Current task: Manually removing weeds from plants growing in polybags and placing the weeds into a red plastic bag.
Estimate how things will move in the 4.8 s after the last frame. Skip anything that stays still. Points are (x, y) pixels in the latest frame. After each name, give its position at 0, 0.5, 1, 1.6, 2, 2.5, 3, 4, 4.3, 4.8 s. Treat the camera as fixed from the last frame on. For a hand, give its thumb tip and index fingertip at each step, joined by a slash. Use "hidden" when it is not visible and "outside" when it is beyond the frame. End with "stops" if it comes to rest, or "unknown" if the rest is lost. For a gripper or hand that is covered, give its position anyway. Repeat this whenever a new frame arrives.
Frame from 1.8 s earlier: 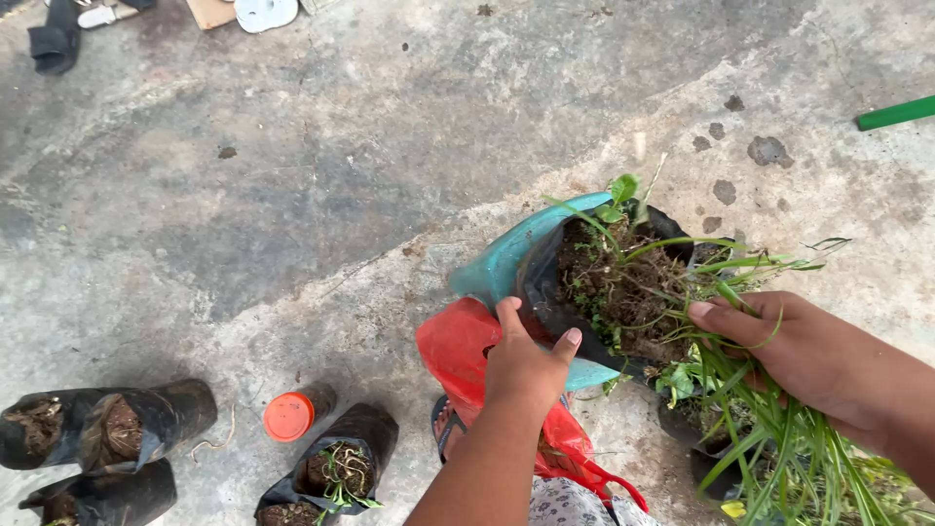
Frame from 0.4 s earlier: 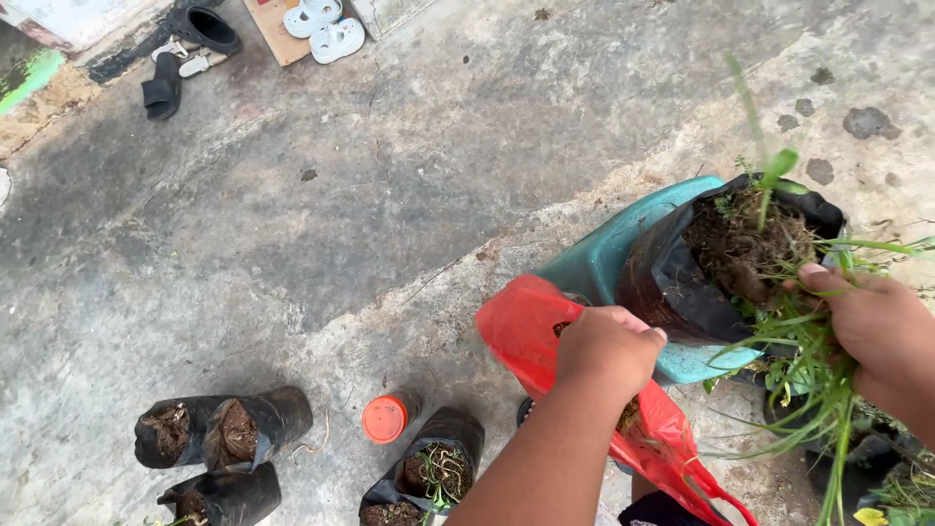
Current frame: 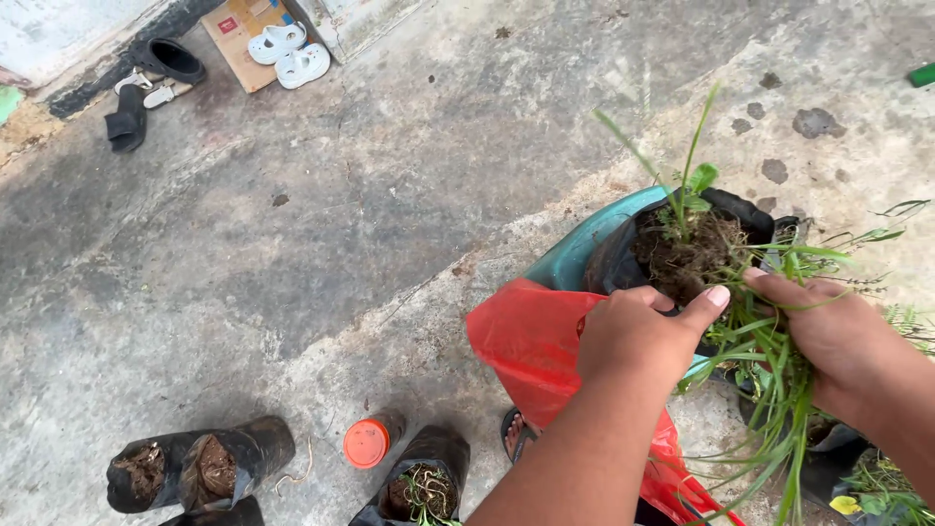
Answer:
red plastic bag: (548, 358) (539, 362) (528, 362) (518, 412) (451, 383) (481, 422) (482, 381) (627, 414) (651, 390) (670, 380)
large grass clump with soil root ball: (738, 292) (742, 291) (732, 288) (617, 298) (529, 330) (484, 342) (484, 360) hidden hidden hidden
small leafy weed: hidden hidden hidden hidden hidden hidden (725, 302) (725, 302) (725, 302) (700, 294)
left hand: (724, 300)/(666, 315) (688, 304)/(670, 315) (631, 329)/(604, 290) (452, 319)/(461, 334) (392, 287)/(404, 296) (419, 291)/(426, 309) (399, 289)/(400, 309) (544, 317)/(540, 342) (611, 309)/(591, 332) (628, 297)/(590, 304)
right hand: (754, 274)/(744, 300) (753, 288)/(738, 311) (745, 294)/(753, 321) (631, 313)/(628, 310) (551, 347)/(551, 330) (472, 339)/(484, 360) (526, 391)/(494, 331) (739, 314)/(764, 315) (721, 278)/(739, 327) (696, 315)/(699, 314)

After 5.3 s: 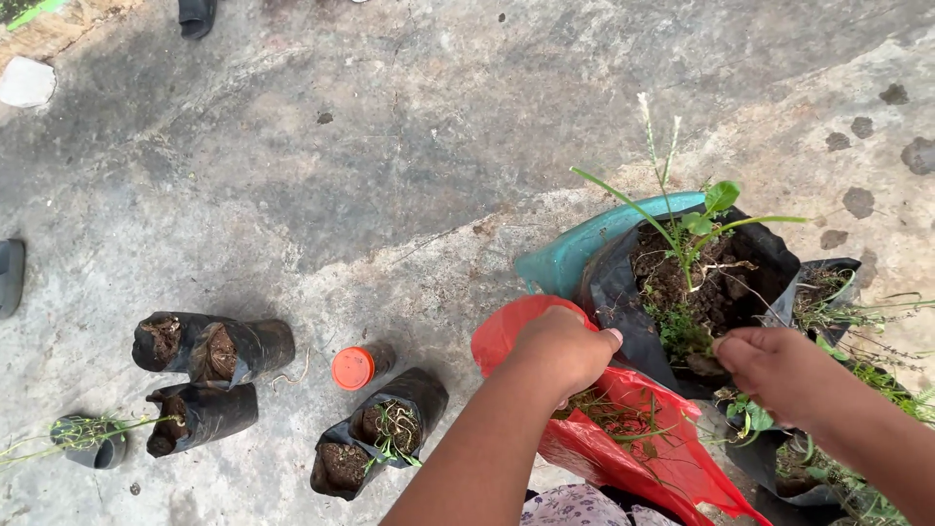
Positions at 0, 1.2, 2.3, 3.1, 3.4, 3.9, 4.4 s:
red plastic bag: (628, 435) (567, 479) (575, 456) (568, 456) (553, 465) (546, 453) (562, 445)
small leafy weed: (704, 355) (464, 451) hidden hidden hidden hidden hidden
tall grass stalk with seed heads: (684, 256) (684, 256) (659, 310) (651, 374) (553, 435) (537, 462) hidden
left hand: (615, 336)/(582, 346) (499, 331)/(512, 325) (519, 342)/(520, 340) (504, 339)/(502, 336) (487, 338)/(496, 323) (479, 343)/(479, 323) (498, 347)/(490, 348)
right hand: (720, 346)/(722, 371) (523, 414)/(544, 406) (668, 316)/(660, 329) (695, 392)/(684, 401) (593, 438)/(592, 450) (585, 449)/(589, 440) (755, 363)/(761, 345)

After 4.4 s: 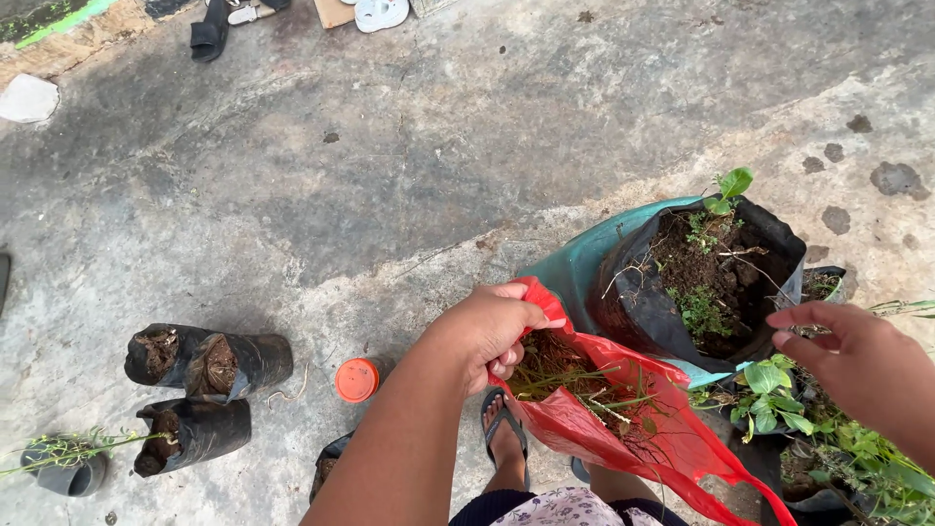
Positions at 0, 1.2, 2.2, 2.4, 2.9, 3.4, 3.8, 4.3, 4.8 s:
red plastic bag: (614, 409) (588, 378) (609, 375) (613, 365) (611, 347) (604, 340) (595, 338) stops
left hand: (546, 320)/(539, 320) (550, 291)/(551, 289) (547, 280)/(546, 277) (555, 274)/(552, 271) (569, 262)/(562, 263) (567, 261)/(557, 260) (568, 258)/(559, 258) stops
right hand: (779, 342)/(782, 328) (634, 418)/(632, 411) (725, 231)/(712, 252) (706, 220)/(702, 239) (674, 248)/(708, 224) (696, 242)/(696, 235) (706, 248)/(721, 249) (716, 249)/(725, 262) (743, 247)/(730, 248)

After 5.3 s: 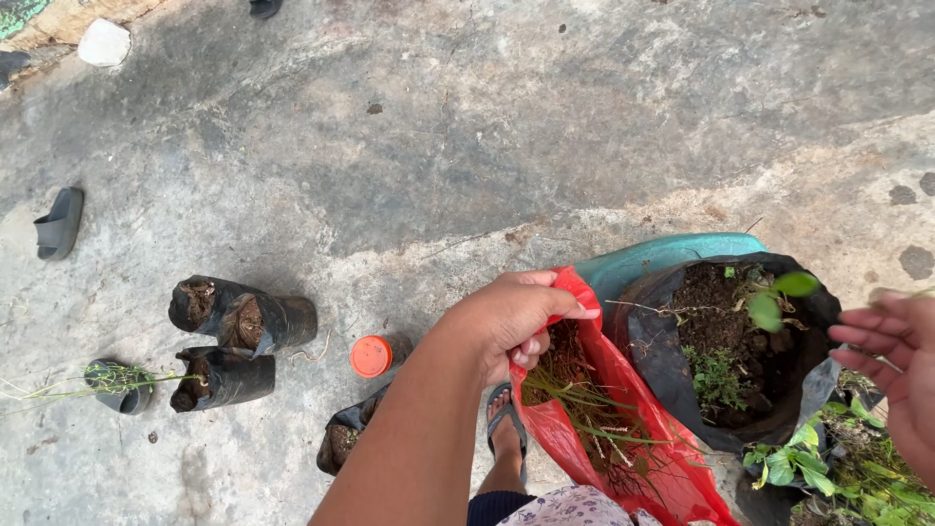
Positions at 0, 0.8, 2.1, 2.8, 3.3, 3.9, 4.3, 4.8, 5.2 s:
red plastic bag: (606, 416) (611, 414) (617, 416) (615, 423) (612, 424) (595, 441) (543, 466) (556, 491) (579, 476)
thin weed with pale root: hidden (772, 316) (790, 351) (751, 307) (771, 336) (642, 388) hidden hidden hidden
left hand: (590, 310)/(579, 309) (589, 315)/(576, 312) (589, 315)/(579, 312) (601, 320)/(585, 309) (597, 315)/(587, 311) (572, 308)/(567, 308) (548, 327)/(554, 329) (532, 357)/(539, 357) (572, 361)/(567, 362)
right hand: (890, 303)/(868, 306) (770, 310)/(789, 311) (810, 349)/(831, 354) (784, 298)/(775, 292) (792, 329)/(794, 340) (641, 396)/(638, 387) (560, 414)/(542, 360) (698, 429)/(712, 435) (712, 452)/(772, 406)

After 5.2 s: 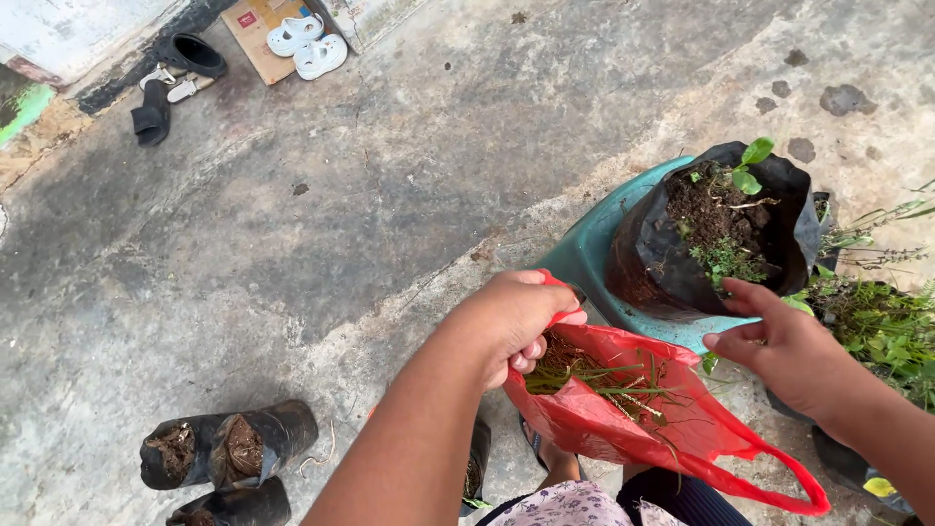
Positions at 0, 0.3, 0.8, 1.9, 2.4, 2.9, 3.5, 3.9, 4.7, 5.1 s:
red plastic bag: (621, 394) (640, 379) (655, 378) (675, 342) (675, 344) (673, 346) (667, 347) stops
bunch of small feathery weeds: (726, 263) (726, 263) (726, 263) (726, 263) (715, 211) (721, 211) (713, 216) (713, 219) (716, 208) (707, 214)
left hand: (572, 305)/(568, 309) (624, 309)/(592, 258) (644, 292)/(594, 309) (619, 293)/(614, 309) (627, 304)/(621, 316) stops
right hand: (703, 338)/(726, 286) (675, 361)/(659, 304) (701, 294)/(715, 297) (675, 272)/(707, 293) (688, 276)/(701, 292) (700, 265)/(710, 284) (687, 260)/(703, 278) (696, 261)/(712, 282) (687, 259)/(709, 285) (678, 282)/(696, 292)

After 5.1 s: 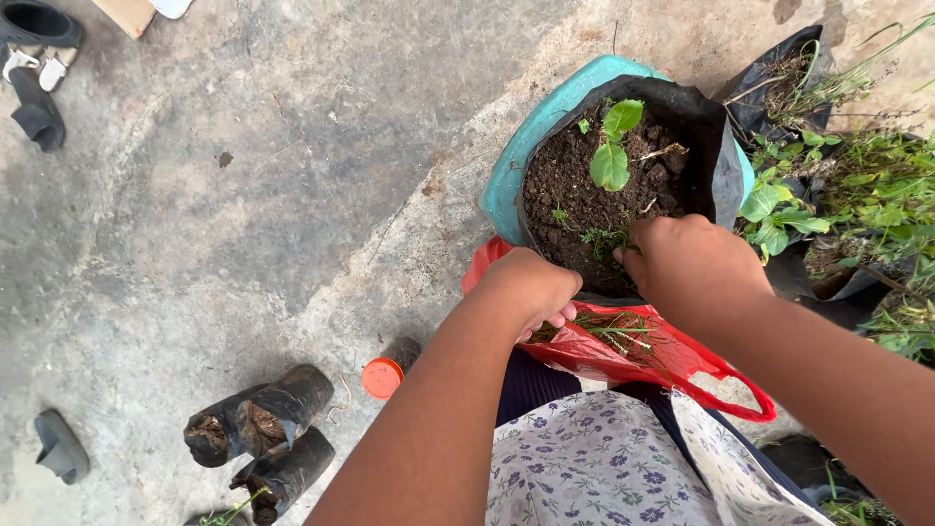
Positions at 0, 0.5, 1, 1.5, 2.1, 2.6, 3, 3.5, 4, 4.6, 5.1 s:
red plastic bag: (614, 343) (623, 348) (628, 351) (625, 353) (620, 356) (620, 347) (633, 341) (638, 338) (636, 337) (631, 367) (570, 446)
bunch of small feathery weeds: (614, 241) (642, 243) (621, 253) (607, 254) (654, 256) (694, 258) (676, 256) (654, 254) (633, 251) (695, 291) (615, 373)
left hand: (570, 290)/(567, 315) (569, 295)/(566, 319) (571, 299)/(571, 322) (574, 297)/(573, 322) (573, 302)/(573, 326) (564, 286)/(564, 311) (571, 271)/(573, 299) (577, 272)/(579, 291) (582, 273)/(575, 300) (520, 323)/(503, 282) (495, 415)/(492, 349)
right hand: (624, 259)/(650, 262) (646, 241)/(664, 254) (633, 241)/(652, 245) (614, 245)/(637, 245) (620, 259)/(637, 259) (680, 226)/(683, 264) (624, 254)/(654, 255) (618, 247)/(645, 234) (651, 246)/(668, 249) (666, 256)/(683, 295) (603, 371)/(619, 382)

